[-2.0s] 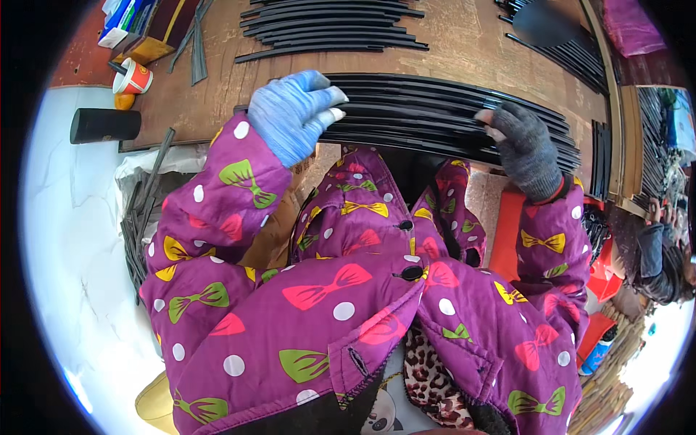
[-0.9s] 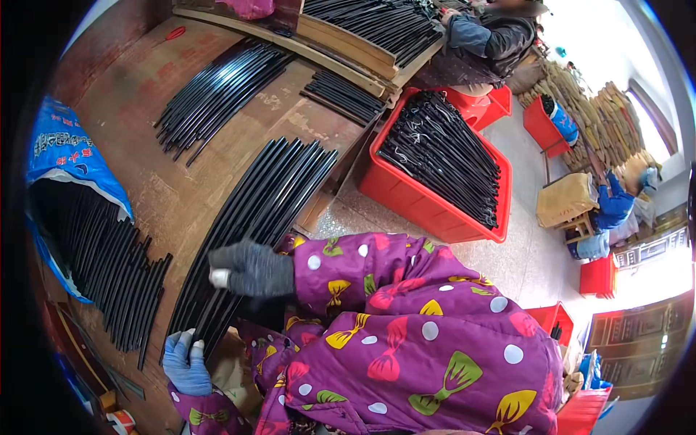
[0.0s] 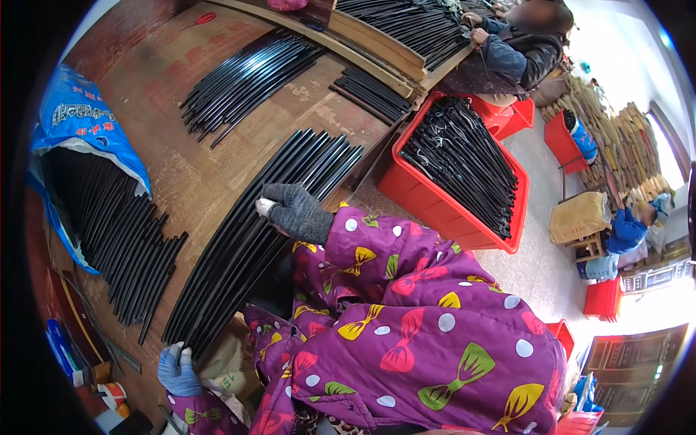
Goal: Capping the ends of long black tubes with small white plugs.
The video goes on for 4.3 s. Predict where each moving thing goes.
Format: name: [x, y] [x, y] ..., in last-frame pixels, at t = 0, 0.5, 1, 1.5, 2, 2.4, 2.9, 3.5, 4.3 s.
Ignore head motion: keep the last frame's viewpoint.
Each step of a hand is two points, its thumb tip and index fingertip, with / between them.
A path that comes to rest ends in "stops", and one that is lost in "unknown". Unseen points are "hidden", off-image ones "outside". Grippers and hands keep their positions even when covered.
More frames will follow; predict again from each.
matte black tube: [212, 299] [219, 307] [227, 303] [230, 300] [226, 299] [213, 304] hidden hidden hidden
glossy black tube: [281, 204] [270, 224] [296, 195] [280, 211] [288, 203] [313, 185] hidden hidden hidden
matte black tube: [158, 304] [158, 304] [158, 304] [158, 304] [158, 304] [158, 304] [158, 304] [160, 307] [175, 320]
glossy black tube: [248, 112] [248, 112] [248, 112] [248, 112] [248, 112] [248, 112] [248, 112] [255, 113] [245, 219]
left hand: [185, 354]/[180, 345] [188, 351]/[181, 344] [186, 354]/[188, 351] [188, 345]/[189, 340] [189, 349]/[189, 341] [184, 350]/[185, 343] [177, 339]/[174, 334] [161, 318]/[153, 311] [178, 327]/[175, 316]
right hand: [261, 206]/[263, 211] [267, 214]/[267, 217] [325, 130]/[326, 139] [280, 188]/[280, 194] [328, 139]/[315, 151] [366, 114]/[361, 115] [341, 105]/[342, 102] [269, 107]/[252, 102] [266, 204]/[251, 205]

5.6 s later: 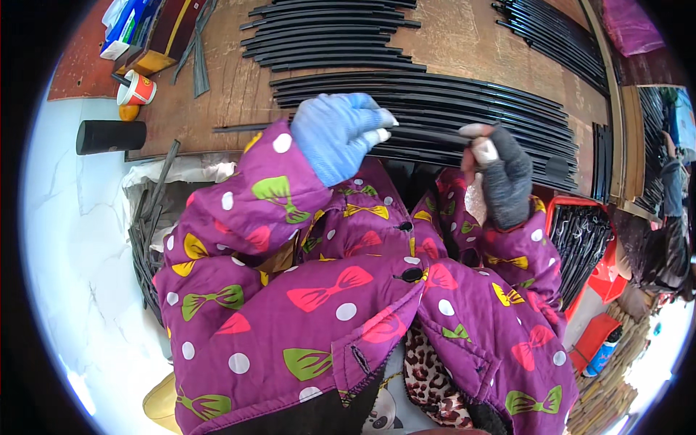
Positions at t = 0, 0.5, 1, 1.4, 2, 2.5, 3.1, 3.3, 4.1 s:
matte black tube: [315, 127] [335, 126] [332, 124] [349, 131] [358, 135] [362, 130] hidden hidden hidden
glossy black tube: [484, 142] [496, 137] [493, 136] [498, 147] [511, 149] [512, 153] hidden hidden hidden
matte black tube: hidden hidden hidden hidden hidden [345, 69] [338, 78] [337, 82] [344, 97]
glossy black tube: hidden hidden hidden hidden hidden hidden [566, 67] [566, 80] [511, 116]
left hand: [376, 131]/[385, 118] [313, 127]/[314, 117] [316, 129]/[318, 119] [327, 137]/[327, 131] [307, 144]/[309, 135] [286, 131]/[287, 124] [319, 88]/[320, 69] [322, 89]/[318, 72] [320, 104]/[325, 88]
right hand: [484, 143]/[472, 132] [561, 147]/[548, 139] [557, 146]/[546, 140] [548, 154]/[538, 149] [559, 163]/[554, 156] [588, 160]/[585, 159] [566, 73]/[567, 58] [564, 80]/[558, 63] [500, 118]/[495, 103]

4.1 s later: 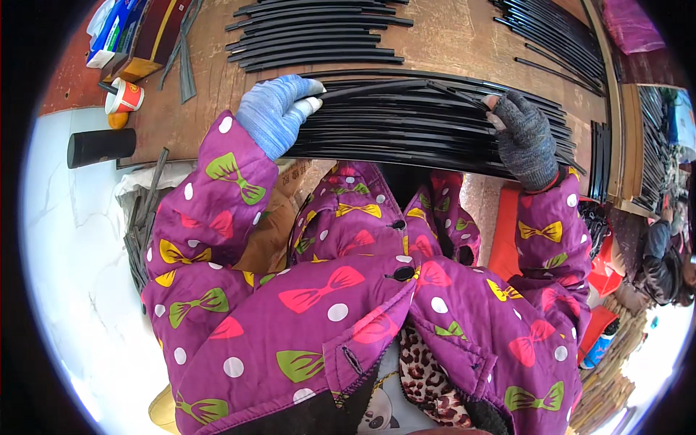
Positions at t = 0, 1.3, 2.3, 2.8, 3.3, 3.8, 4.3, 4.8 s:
matte black tube: [337, 94] [337, 113] [325, 128] [331, 123] [350, 115] [358, 117] hidden hidden
glossy black tube: [506, 114] [501, 125] [493, 145] [488, 138] [509, 143] [511, 145] hidden hidden
glossy black tube: [560, 75] [560, 75] [560, 75] [560, 75] [560, 75] [560, 75] [561, 72] [543, 76]
left hand: [313, 101]/[318, 85] [314, 119]/[320, 107] [349, 137]/[354, 118] [305, 130]/[307, 120] [271, 120]/[274, 115] [286, 119]/[285, 112] [295, 67]/[301, 46] [295, 70]/[298, 55]
right hand: [494, 115]/[490, 100] [570, 122]/[582, 108] [504, 147]/[492, 139] [552, 155]/[539, 145] [585, 173]/[582, 164] [585, 167]/[582, 164] [569, 87]/[571, 79] [552, 92]/[542, 69]

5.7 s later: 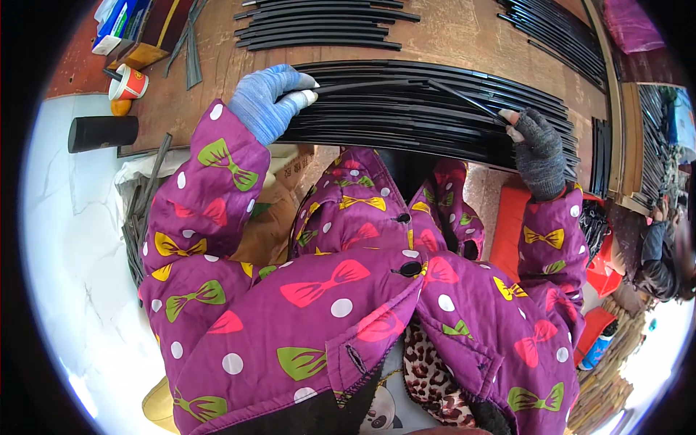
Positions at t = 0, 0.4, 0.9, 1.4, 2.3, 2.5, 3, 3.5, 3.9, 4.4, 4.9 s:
matte black tube: [332, 88] [339, 101] [346, 98] [312, 115] [357, 102] [363, 102] hidden hidden hidden hidden hidden
glossy black tube: [506, 121] [507, 126] [506, 116] [477, 138] [515, 134] [518, 136] hidden hidden hidden hidden hidden
matte black tube: hidden hidden hidden hidden [321, 43] [321, 43] [321, 43] [314, 46] [331, 62] [343, 86] [345, 93]
glossy black tube: hidden hidden hidden hidden [567, 61] [567, 61] [567, 61] [588, 70] [526, 94] [511, 114] [513, 112]
left hand: [311, 96]/[312, 85] [320, 106]/[321, 96] [326, 104]/[329, 94] [355, 123]/[357, 111] [278, 107]/[280, 102] [285, 104]/[286, 98] [279, 99]/[280, 91] [291, 57]/[292, 37] [300, 75]/[305, 61] [321, 92]/[325, 79] [319, 101]/[323, 87]
right hand: [514, 128]/[506, 113] [517, 135]/[508, 120] [576, 120]/[586, 108] [485, 137]/[472, 129] [590, 159]/[585, 150] [595, 161]/[592, 154] [578, 107]/[579, 106] [595, 78]/[587, 57] [529, 103]/[528, 85] [511, 117]/[510, 103] [593, 121]/[584, 115]

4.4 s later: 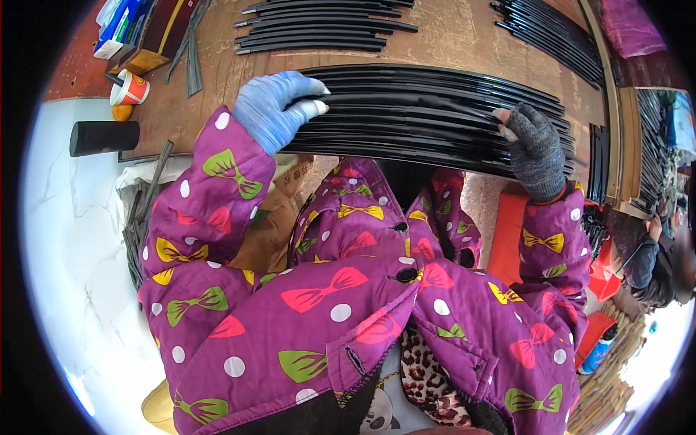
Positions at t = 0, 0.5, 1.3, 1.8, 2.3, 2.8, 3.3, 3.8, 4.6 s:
matte black tube: [339, 98] [341, 105] [335, 119] [337, 118] [368, 106] hidden hidden hidden hidden
glossy black tube: [506, 122] [508, 120] [493, 132] [495, 135] [522, 139] hidden hidden hidden hidden
matte black tube: hidden hidden hidden [304, 49] [304, 49] [304, 49] [304, 57] [303, 80] [334, 93]
glossy black tube: hidden hidden hidden hidden hidden hidden [555, 56] [559, 66] [504, 114]
left hand: [318, 103]/[322, 90] [316, 112]/[319, 99] [311, 121]/[308, 109] [309, 124]/[309, 114] [286, 110]/[289, 99] [277, 75]/[284, 56] [284, 68]/[286, 52] [291, 91]/[293, 74] [315, 100]/[318, 83]
right hand: [506, 125]/[504, 111] [587, 125]/[578, 120] [554, 141]/[541, 135] [552, 151]/[543, 143] [593, 158]/[587, 154] [567, 86]/[570, 77] [558, 70]/[556, 52] [565, 68]/[555, 50] [506, 119]/[500, 106]

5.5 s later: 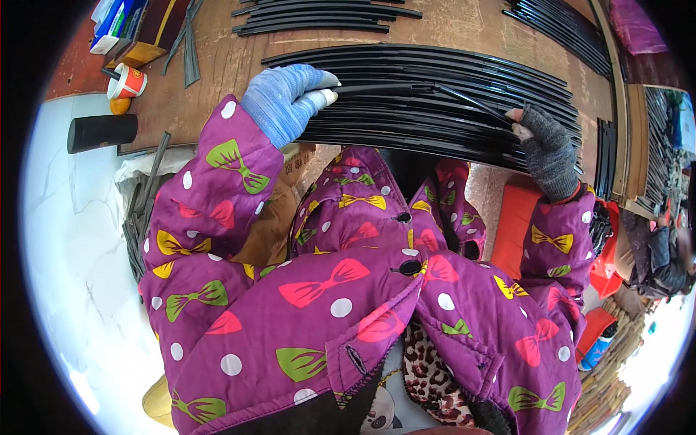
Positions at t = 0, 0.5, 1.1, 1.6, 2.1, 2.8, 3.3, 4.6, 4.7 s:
matte black tube: [346, 89] [349, 96] [345, 95] [344, 99] [349, 102] [326, 120] [342, 110] [376, 101] [374, 103]
glossy black tube: [511, 122] [514, 128] [520, 126] [517, 126] [511, 115] [495, 141] [513, 133] stops
left hand: [328, 94]/[334, 79] [329, 101]/[335, 86] [324, 102]/[329, 90] [323, 105]/[328, 94] [330, 106]/[335, 94] [369, 128]/[370, 112] [311, 111]/[312, 99] [302, 101]/[306, 96] [298, 105]/[302, 99]
right hand: [519, 126]/[513, 113] [519, 133]/[514, 121] [524, 133]/[525, 117] [520, 134]/[522, 117] [503, 115]/[506, 97] [476, 138]/[464, 130] [566, 143]/[551, 134] [581, 150]/[576, 140] [577, 150]/[573, 140]

